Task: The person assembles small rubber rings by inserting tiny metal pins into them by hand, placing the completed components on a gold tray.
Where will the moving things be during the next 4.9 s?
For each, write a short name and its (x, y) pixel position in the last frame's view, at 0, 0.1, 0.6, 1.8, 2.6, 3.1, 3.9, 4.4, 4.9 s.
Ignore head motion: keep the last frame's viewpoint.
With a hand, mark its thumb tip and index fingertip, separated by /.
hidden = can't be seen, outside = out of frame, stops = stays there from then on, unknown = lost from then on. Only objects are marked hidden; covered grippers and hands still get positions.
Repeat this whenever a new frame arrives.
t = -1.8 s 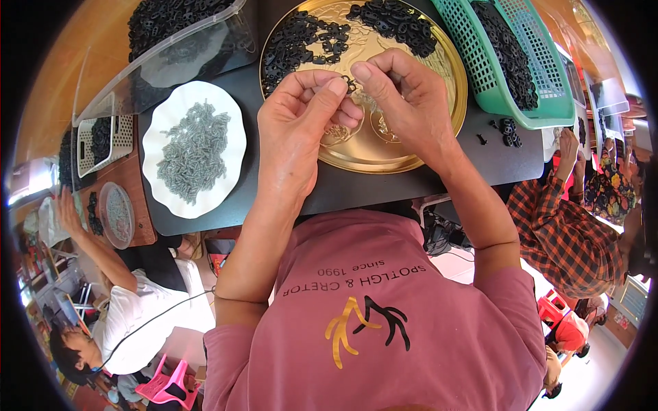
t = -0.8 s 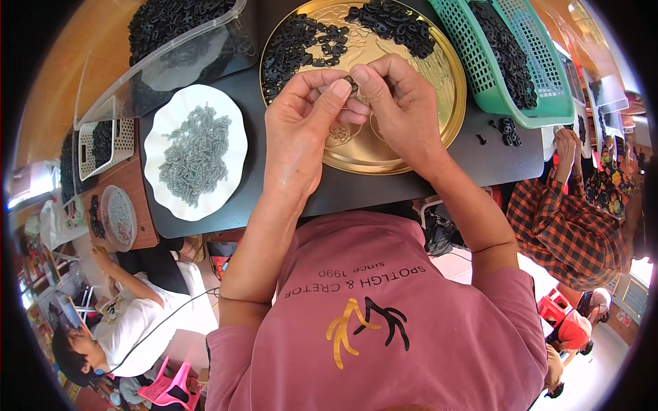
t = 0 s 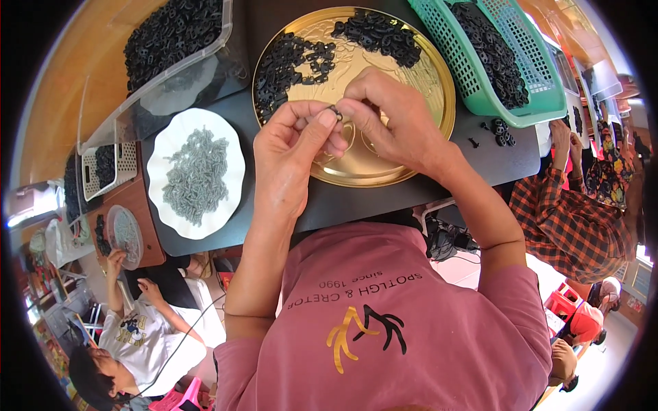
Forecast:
black oval ring: hidden hidden hidden (353, 64) (358, 88) stops
right hand: (343, 112)/(353, 104) (342, 116)/(353, 110) (346, 114)/(356, 115) (360, 72)/(363, 68) (362, 101)/(353, 78) (370, 90)/(361, 90) (369, 95)/(358, 74) (370, 95)/(359, 76) (370, 94)/(370, 84)

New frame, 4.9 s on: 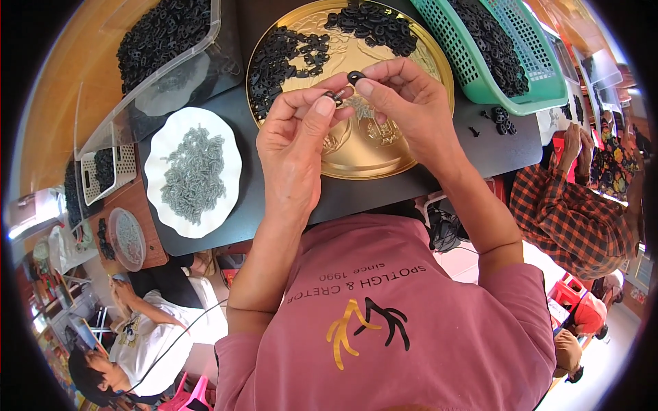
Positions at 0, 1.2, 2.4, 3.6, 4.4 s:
small black plastic clip piece: (333, 99) (330, 99) (336, 130) (328, 126) (514, 14)
black oval ring: (356, 78) (333, 89) (335, 121) (328, 120) (513, 12)
left hand: (325, 102)/(330, 92) (321, 104)/(325, 98) (349, 140)/(342, 110) (343, 139)/(327, 112) (343, 133)/(338, 118)
right hand: (366, 84)/(365, 74) (350, 102)/(346, 85) (351, 120)/(331, 80) (349, 129)/(331, 75) (526, 26)/(524, 8)

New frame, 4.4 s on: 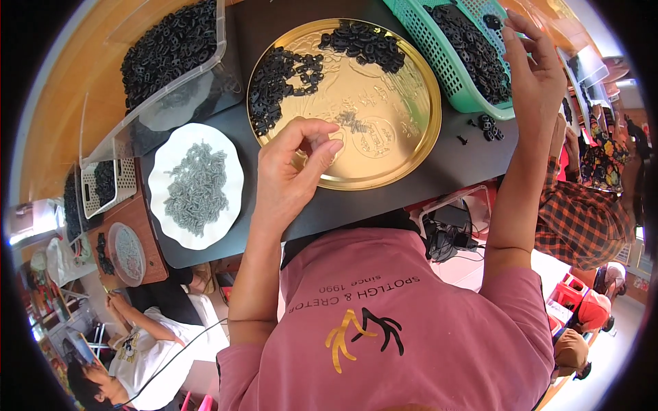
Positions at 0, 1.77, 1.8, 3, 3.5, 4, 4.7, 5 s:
small black plastic clip piece: hidden (329, 125) (330, 126) (304, 162) (301, 148) (318, 127) (329, 121) (331, 119)
left hand: (338, 145)/(333, 131) (323, 134)/(321, 118) (323, 136)/(321, 120) (305, 173)/(300, 156) (300, 153)/(298, 144) (314, 131)/(315, 124) (324, 126)/(323, 119) (327, 123)/(326, 118)
right hand: (504, 33)/(502, 16) (337, 114)/(336, 131) (336, 118)/(335, 136) (336, 125)/(338, 120) (334, 115)/(336, 112) (340, 118)/(330, 112) (341, 107)/(338, 114) (339, 110)/(339, 116)

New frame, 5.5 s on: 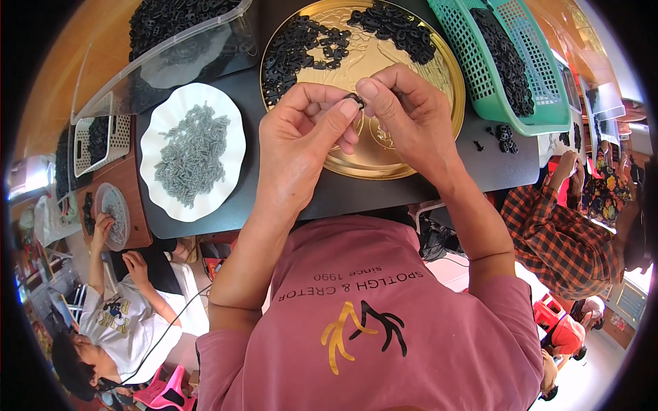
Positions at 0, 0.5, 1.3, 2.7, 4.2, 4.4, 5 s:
right hand: (363, 90)/(363, 97) (359, 86)/(358, 98) (363, 97)/(369, 96) (364, 103)/(372, 102) stops

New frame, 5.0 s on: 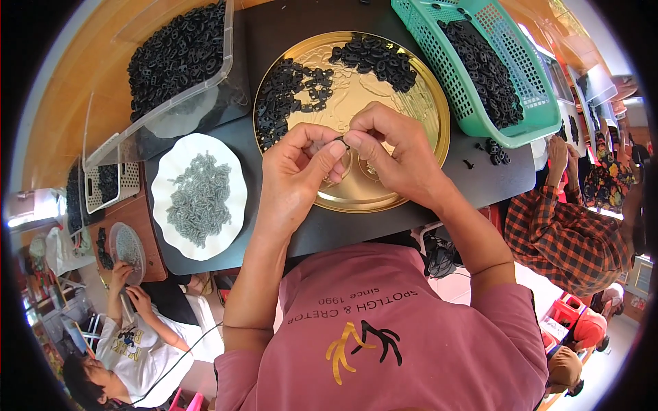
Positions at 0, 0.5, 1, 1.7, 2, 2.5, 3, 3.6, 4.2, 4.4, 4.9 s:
black oval ring: hidden hidden (360, 91) (357, 100) (354, 108) (356, 116) (353, 119) (345, 127) (337, 129) stops
left hand: (341, 146)/(341, 143) (338, 140)/(336, 136) (329, 140)/(330, 136) (331, 139)/(331, 131) (339, 157)/(339, 145) (332, 156)/(331, 143) (328, 147)/(330, 136) stops
right hand: (350, 142)/(357, 138) (370, 88)/(368, 84) (374, 82)/(371, 76) (366, 99)/(359, 94) (367, 113)/(360, 103) (360, 126)/(355, 107) (360, 126)/(359, 116) (358, 135)/(356, 127) (350, 137)/(349, 128) stops

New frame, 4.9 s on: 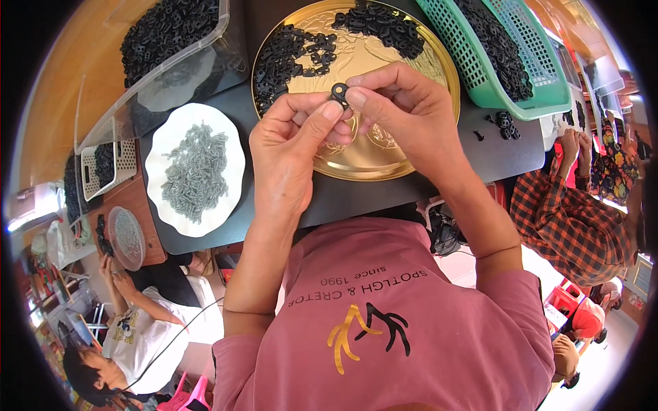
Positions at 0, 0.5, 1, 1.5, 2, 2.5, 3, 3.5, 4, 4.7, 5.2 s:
small black plastic clip piece: (338, 101) (342, 126) (340, 128) (334, 126) (346, 121) hidden hidden hidden hidden hidden hidden
black oval ring: (340, 91) (339, 115) (336, 119) (334, 124) (345, 118) hidden hidden hidden hidden hidden hidden
small black plastic clip piece: hidden hidden hidden hidden hidden hidden hidden hidden (326, 79) (311, 124) (311, 122)
left hand: (331, 106)/(332, 97) (360, 139)/(349, 106) (355, 140)/(343, 113) (350, 138)/(339, 115) (363, 138)/(353, 104) (364, 146)/(366, 129) (355, 137)/(353, 128) (352, 133)/(350, 129) (319, 98)/(318, 88) (304, 130)/(305, 123) (304, 126)/(305, 119)
right hand: (357, 99)/(353, 90) (358, 106)/(353, 97) (347, 110)/(351, 127) (349, 114)/(349, 133) (366, 116)/(356, 125) (533, 46)/(533, 38) (371, 55)/(367, 50) (343, 39)/(344, 33) (340, 83)/(344, 72) (371, 89)/(371, 85) (361, 82)/(366, 78)

